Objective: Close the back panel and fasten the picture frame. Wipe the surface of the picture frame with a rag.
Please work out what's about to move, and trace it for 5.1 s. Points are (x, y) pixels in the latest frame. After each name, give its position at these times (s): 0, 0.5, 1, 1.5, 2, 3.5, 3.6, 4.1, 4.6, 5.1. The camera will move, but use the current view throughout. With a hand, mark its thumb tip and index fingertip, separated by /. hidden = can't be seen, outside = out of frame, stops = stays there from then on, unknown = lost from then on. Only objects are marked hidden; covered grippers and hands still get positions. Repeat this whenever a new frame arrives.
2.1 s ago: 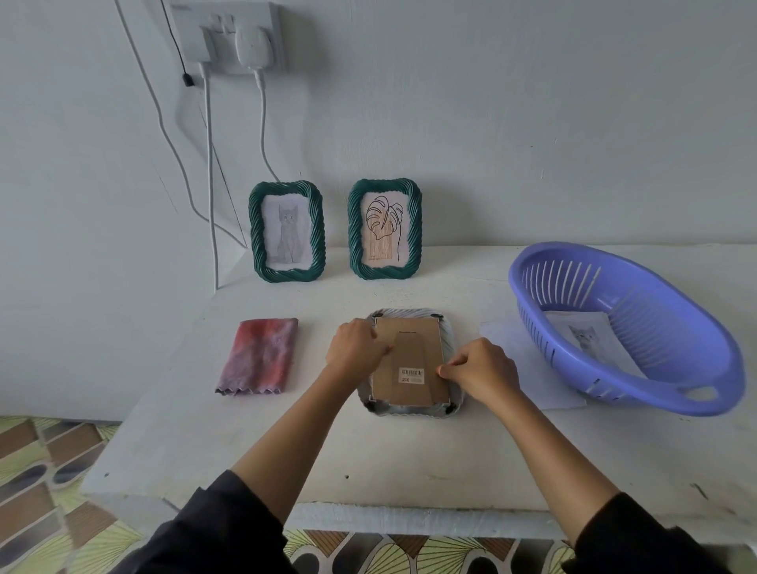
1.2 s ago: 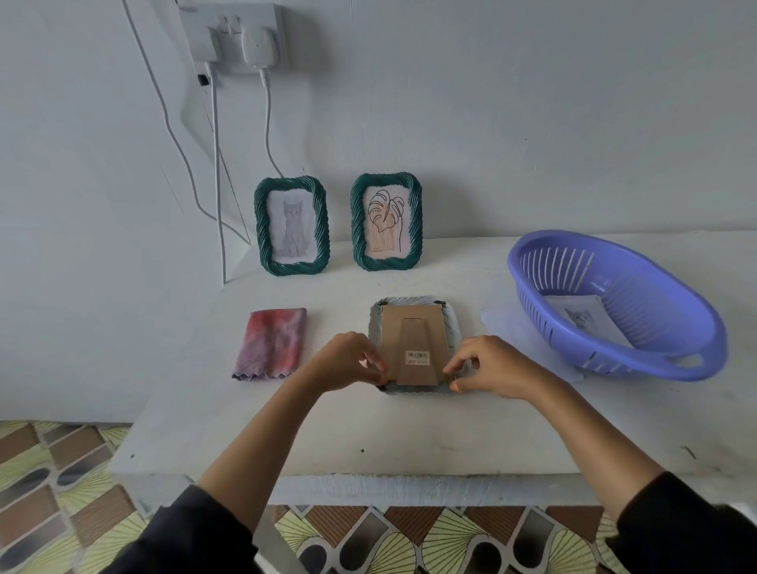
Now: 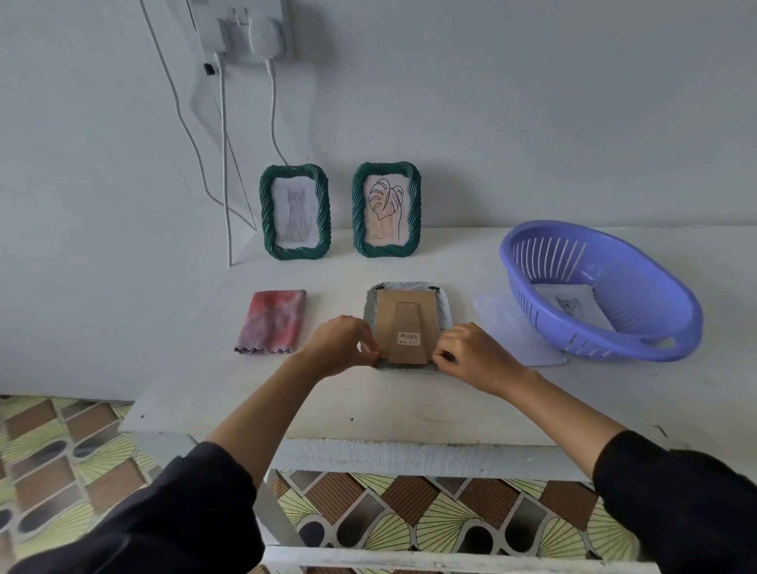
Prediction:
grey woven picture frame: (407, 325) (407, 326) (409, 332) (407, 335) (408, 335) (386, 326) (389, 332) (393, 338) (391, 337) (386, 340)
pink and purple rag: (272, 322) (272, 322) (272, 322) (272, 322) (272, 322) (272, 322) (272, 322) (272, 322) (283, 320) (386, 285)
left hand: (381, 355)/(378, 351) (377, 338)/(371, 343) (380, 285)/(379, 278) (383, 290)/(381, 285) (384, 290)/(382, 288) (361, 297)/(360, 297) (361, 306)/(357, 310) (347, 296)/(327, 286) (298, 308)/(264, 303) (366, 232)/(390, 255)
right hand: (438, 354)/(450, 365) (435, 347)/(436, 352) (435, 285)/(433, 283) (433, 290)/(430, 288) (437, 292)/(433, 301) (413, 306)/(417, 292) (416, 313)/(422, 296) (420, 314)/(426, 295) (419, 314)/(426, 295) (375, 271)/(375, 272)

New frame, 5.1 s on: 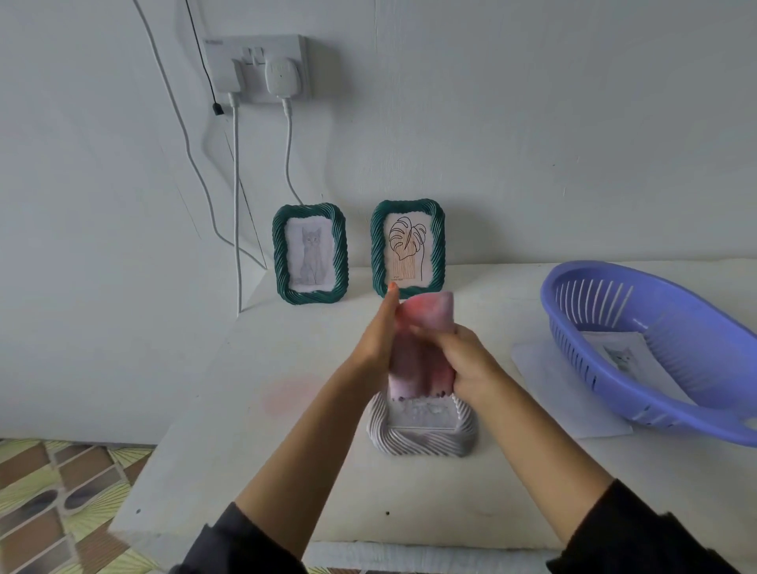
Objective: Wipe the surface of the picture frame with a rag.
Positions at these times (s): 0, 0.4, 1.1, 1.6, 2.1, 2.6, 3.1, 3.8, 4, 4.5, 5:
grey woven picture frame: (421, 408) (421, 397) (421, 398) (422, 397) (420, 396) (425, 404) (425, 404) (422, 396) (422, 396) (422, 395) (426, 368)
pink and purple rag: (421, 346) (424, 345) (441, 377) (442, 392) (429, 392) (467, 327) (403, 351) (284, 399) (288, 401) (275, 389) (275, 389)
left hand: (396, 284)/(422, 309) (384, 355)/(381, 339) (382, 357)/(382, 337) (382, 358)/(382, 337) (379, 356)/(382, 337) (399, 326)/(391, 321) (383, 329)/(397, 331) (272, 369)/(254, 379) (306, 354)/(282, 351) (381, 371)/(373, 383) (401, 344)/(386, 331)
right hand: (407, 328)/(405, 326) (449, 349)/(418, 320) (444, 379)/(410, 369) (448, 391)/(414, 384) (425, 399)/(394, 393) (469, 320)/(458, 300) (436, 330)/(425, 327) (447, 374)/(455, 357) (449, 370)/(466, 366) (453, 369)/(464, 376) (456, 348)/(469, 346)

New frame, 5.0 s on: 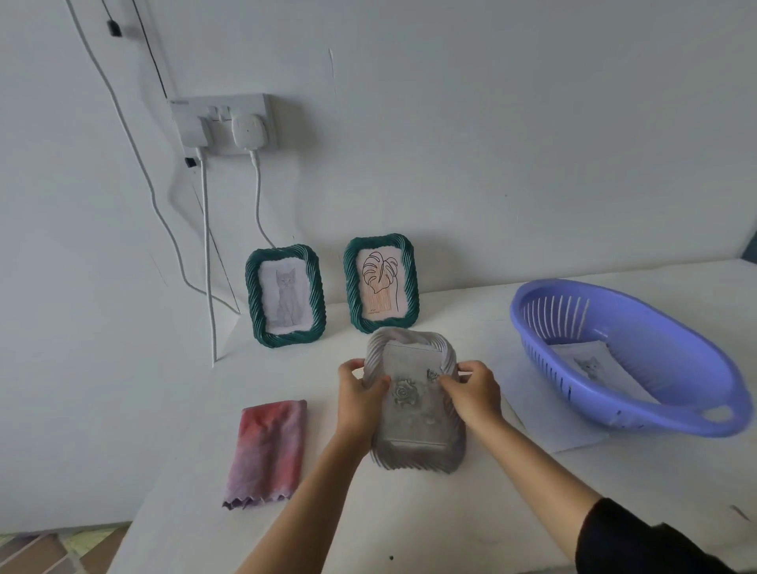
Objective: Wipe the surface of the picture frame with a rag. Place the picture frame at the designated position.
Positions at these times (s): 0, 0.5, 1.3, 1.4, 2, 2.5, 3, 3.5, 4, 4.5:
grey woven picture frame: (414, 399) (453, 317) (489, 250) (487, 253) (482, 260) (482, 261) (484, 263) (487, 263) (488, 264) (494, 265)
left hand: (386, 377)/(370, 366) (417, 304)/(404, 294) (459, 256)/(453, 247) (459, 261)/(454, 252) (456, 270)/(453, 260) (447, 277)/(438, 263) (448, 280)/(440, 265) (451, 279)/(443, 265) (454, 285)/(443, 272) (427, 295)/(422, 283)
right hand: (440, 375)/(451, 371) (479, 299)/(484, 301) (498, 255)/(504, 245) (495, 259)/(500, 249) (492, 267)/(494, 257) (505, 274)/(501, 261) (509, 274)/(504, 262) (512, 276)/(506, 264) (511, 276)/(505, 264) (520, 265)/(527, 250)

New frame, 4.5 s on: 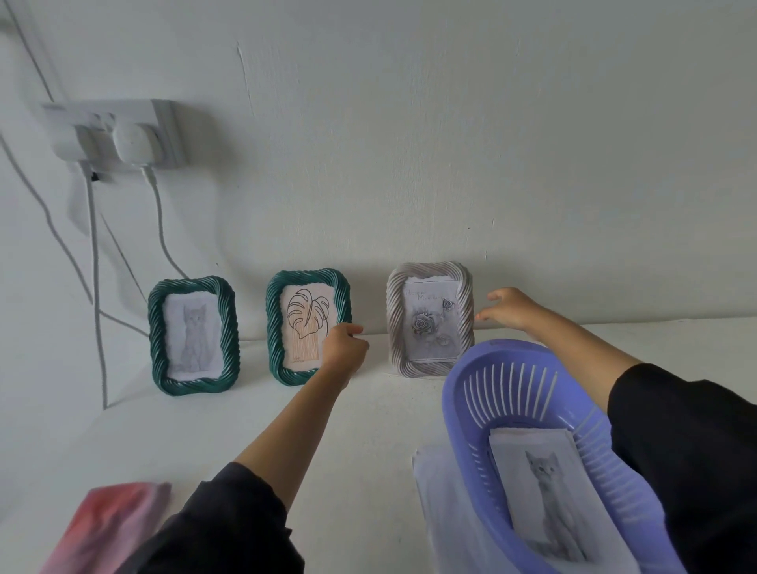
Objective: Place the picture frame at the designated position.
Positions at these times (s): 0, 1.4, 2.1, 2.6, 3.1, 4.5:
white paper sheet with sketch: (450, 511) (471, 503) (428, 428) (534, 389) (546, 463) (537, 474)
purple plastic basket: (556, 462) (576, 472) (610, 536) (610, 536) (576, 475) (566, 467)
left hand: (359, 347)/(360, 328) (462, 508)/(452, 501) (413, 406)/(412, 409) (530, 405)/(550, 389) (459, 433)/(448, 398) (450, 406)/(433, 382)
right hand: (476, 317)/(491, 296) (455, 459)/(448, 413) (460, 401)/(460, 405) (556, 419)/(531, 396) (577, 485)/(584, 456) (638, 420)/(626, 386)

